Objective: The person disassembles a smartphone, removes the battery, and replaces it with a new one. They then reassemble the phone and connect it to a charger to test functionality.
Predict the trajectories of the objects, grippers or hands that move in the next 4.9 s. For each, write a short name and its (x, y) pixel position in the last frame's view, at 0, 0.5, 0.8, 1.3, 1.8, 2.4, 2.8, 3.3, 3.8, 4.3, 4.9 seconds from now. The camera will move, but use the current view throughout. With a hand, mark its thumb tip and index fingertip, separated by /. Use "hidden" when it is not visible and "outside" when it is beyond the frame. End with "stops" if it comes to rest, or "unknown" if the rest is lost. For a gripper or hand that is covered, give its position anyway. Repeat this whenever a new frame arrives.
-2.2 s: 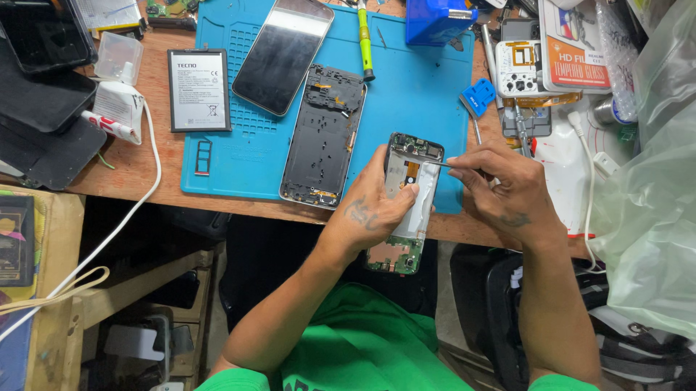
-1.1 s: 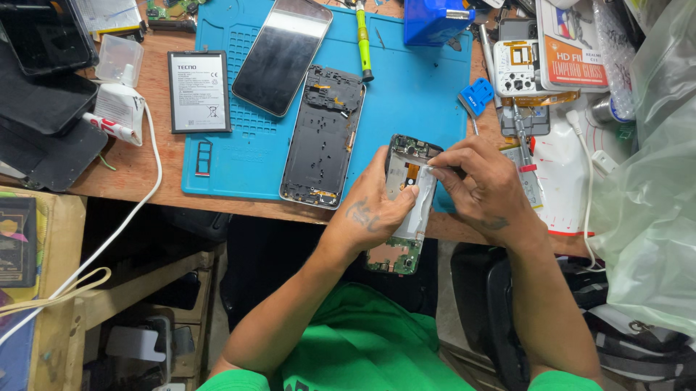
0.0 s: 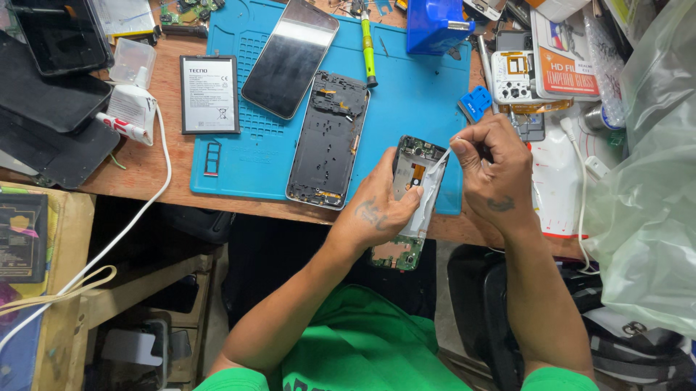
white adhesive strip: (431, 188) (435, 178) (441, 169) (461, 153) (511, 129) (570, 113) (570, 115) (558, 130) (428, 215) (422, 217) (471, 167)
left hand: (421, 188)/(411, 163) (421, 188)/(413, 162) (421, 187)/(414, 161) (421, 190)/(412, 161) (421, 190)/(407, 159) (420, 193)/(404, 152) (419, 194)/(401, 152) (417, 196)/(405, 156) (418, 190)/(410, 155) (418, 192)/(410, 161) (416, 193)/(409, 160)
right hand: (451, 140)/(460, 143) (466, 121)/(476, 127) (480, 110)/(489, 120) (520, 85)/(531, 101) (622, 46)/(619, 61) (678, 31)/(665, 29) (664, 39)/(655, 38) (594, 88)/(588, 91) (444, 210)/(438, 189) (443, 208)/(436, 202) (535, 110)/(537, 118)

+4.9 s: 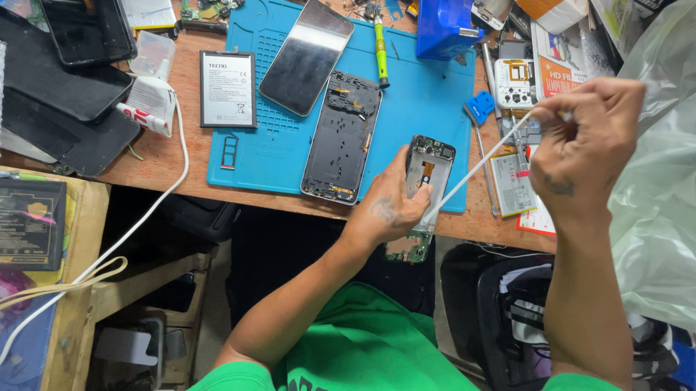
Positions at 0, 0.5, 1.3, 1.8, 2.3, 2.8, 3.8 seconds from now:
opened smartphone with green circuit board: (422, 199) (422, 197) (440, 171) (441, 168) (435, 159) (440, 152) (435, 159)
white adhesive strip: (482, 163) (529, 162) (513, 263) (511, 288) (545, 233) (513, 228) (507, 249)
left hand: (429, 187)/(421, 156) (427, 180)/(418, 157) (425, 121)/(436, 131) (420, 119)/(433, 139) (437, 140)/(417, 106) (437, 140)/(420, 101) (502, 265)/(512, 240)
right hand: (545, 109)/(547, 116) (541, 160)/(547, 156) (522, 254)/(507, 264) (482, 288)/(489, 268) (504, 221)/(510, 219) (474, 228)/(485, 225) (567, 255)/(482, 194)

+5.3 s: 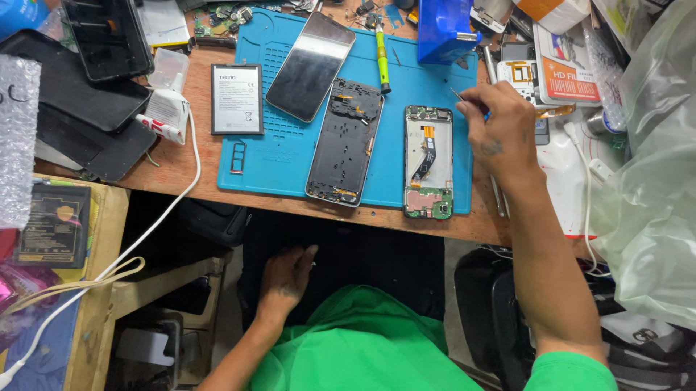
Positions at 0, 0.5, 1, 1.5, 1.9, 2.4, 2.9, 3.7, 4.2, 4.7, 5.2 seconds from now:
opened smartphone with green circuit board: (428, 162) (418, 159) (428, 160) (441, 165) (449, 156) (340, 175) (194, 209) (160, 207) (272, 184) (379, 181) (391, 182)
TECNO battery with white label: (237, 100) (237, 100) (237, 100) (237, 100) (237, 100) (237, 100) (237, 100) (220, 91) (395, 173) (393, 208) (397, 207)
metal tweezers: (461, 99) (469, 108) (476, 117) stops
left hand: (315, 251)/(309, 263) (415, 268)/(397, 221) (419, 263)/(416, 238) (417, 235)/(425, 234) (448, 279)/(442, 246) (356, 195)/(344, 151) (195, 222)/(200, 177) (190, 233)/(157, 184) (282, 202)/(275, 169) (345, 197)/(371, 169) (366, 196)/(383, 168)
right hand: (460, 105)/(463, 94) (411, 133)/(417, 100) (427, 135)/(435, 100) (444, 132)/(452, 116) (483, 119)/(471, 88) (389, 193)/(393, 164) (240, 111)/(259, 77) (200, 84)/(224, 13) (405, 168)/(401, 152) (415, 201)/(417, 169) (417, 200)/(420, 168)

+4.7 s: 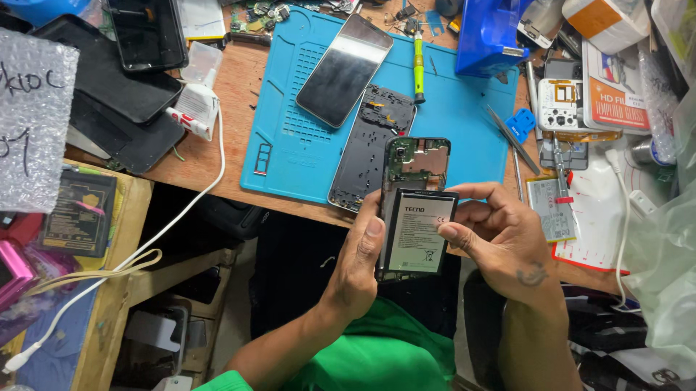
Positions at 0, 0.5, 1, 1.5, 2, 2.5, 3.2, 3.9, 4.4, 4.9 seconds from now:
opened smartphone with green circuit board: (414, 210) (425, 211) (429, 205) (433, 205) (437, 214) (431, 214) (422, 222) (424, 230) stops
TECNO battery with white label: (420, 231) (424, 231) (428, 224) (430, 224) (430, 233) (426, 229) (416, 239) (417, 248) stops
left hand: (377, 222)/(404, 191) (398, 223)/(415, 192) (406, 214)/(424, 193) (431, 223)/(425, 193) (430, 231)/(430, 205) (426, 223)/(429, 205) (429, 213)/(422, 207) (432, 220)/(431, 212) (434, 220)/(432, 208) (431, 216)/(432, 209)
right hand: (444, 228)/(450, 194) (447, 227)/(453, 194) (450, 220)/(463, 186) (443, 227)/(469, 184) (464, 229)/(464, 196) (455, 236)/(457, 199) (440, 249)/(445, 217) (444, 254)/(449, 224) (447, 219)/(455, 204) (450, 215)/(452, 197)

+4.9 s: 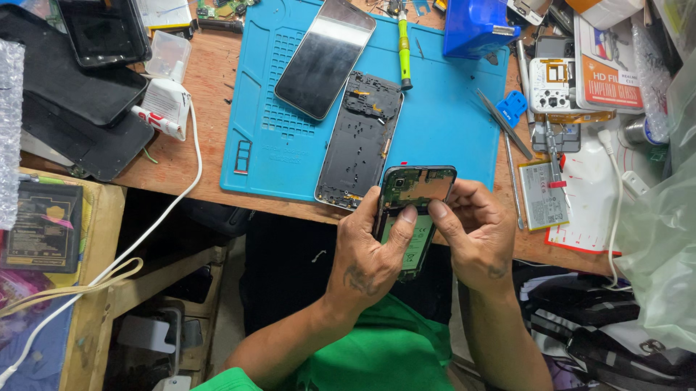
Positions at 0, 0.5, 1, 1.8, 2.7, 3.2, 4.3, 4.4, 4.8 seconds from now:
left hand: (415, 209)/(416, 201) (418, 212)/(417, 203) (424, 217)/(418, 213) (422, 213)/(418, 211) (425, 218)/(417, 214) stops
right hand: (436, 205)/(437, 186) (439, 210)/(443, 187) (440, 215)/(447, 198) (441, 211)/(448, 197) (444, 219)/(445, 192) (439, 216)/(446, 197) (442, 219)/(446, 203) stops

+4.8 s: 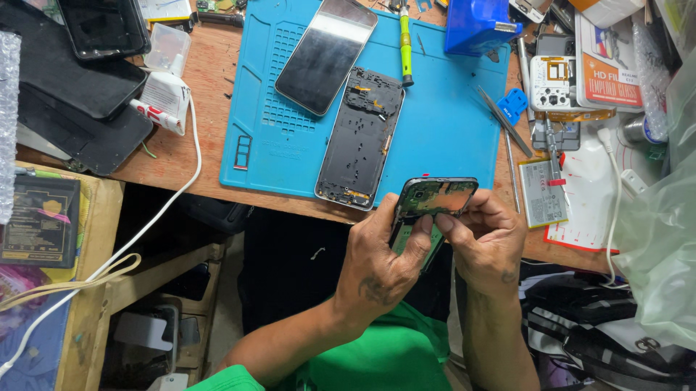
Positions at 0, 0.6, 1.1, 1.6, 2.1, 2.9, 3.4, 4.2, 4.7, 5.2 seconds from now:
opened smartphone with green circuit board: (427, 222) (427, 223) (429, 226) (437, 209) (444, 220) (449, 225) (447, 216) (446, 210) stops
TECNO battery with white label: (422, 242) (421, 242) (426, 247) (437, 224) hidden hidden hidden hidden hidden hidden
left hand: (432, 220)/(421, 217) (432, 224)/(422, 216) (427, 216)/(422, 216) (430, 221)/(433, 195) (450, 257)/(456, 195) (448, 254)/(457, 205) (464, 261)/(458, 207) (468, 263)/(446, 178) (472, 259)/(447, 175) (476, 258)/(453, 179)
right hand: (450, 220)/(452, 203) (449, 220)/(451, 203) (448, 216)/(452, 199) (454, 238)/(448, 215) (449, 247)/(429, 224) (463, 223)/(473, 183) (466, 237)/(478, 193) (468, 239)/(485, 198) (469, 235)/(484, 194) (471, 233)/(484, 194)

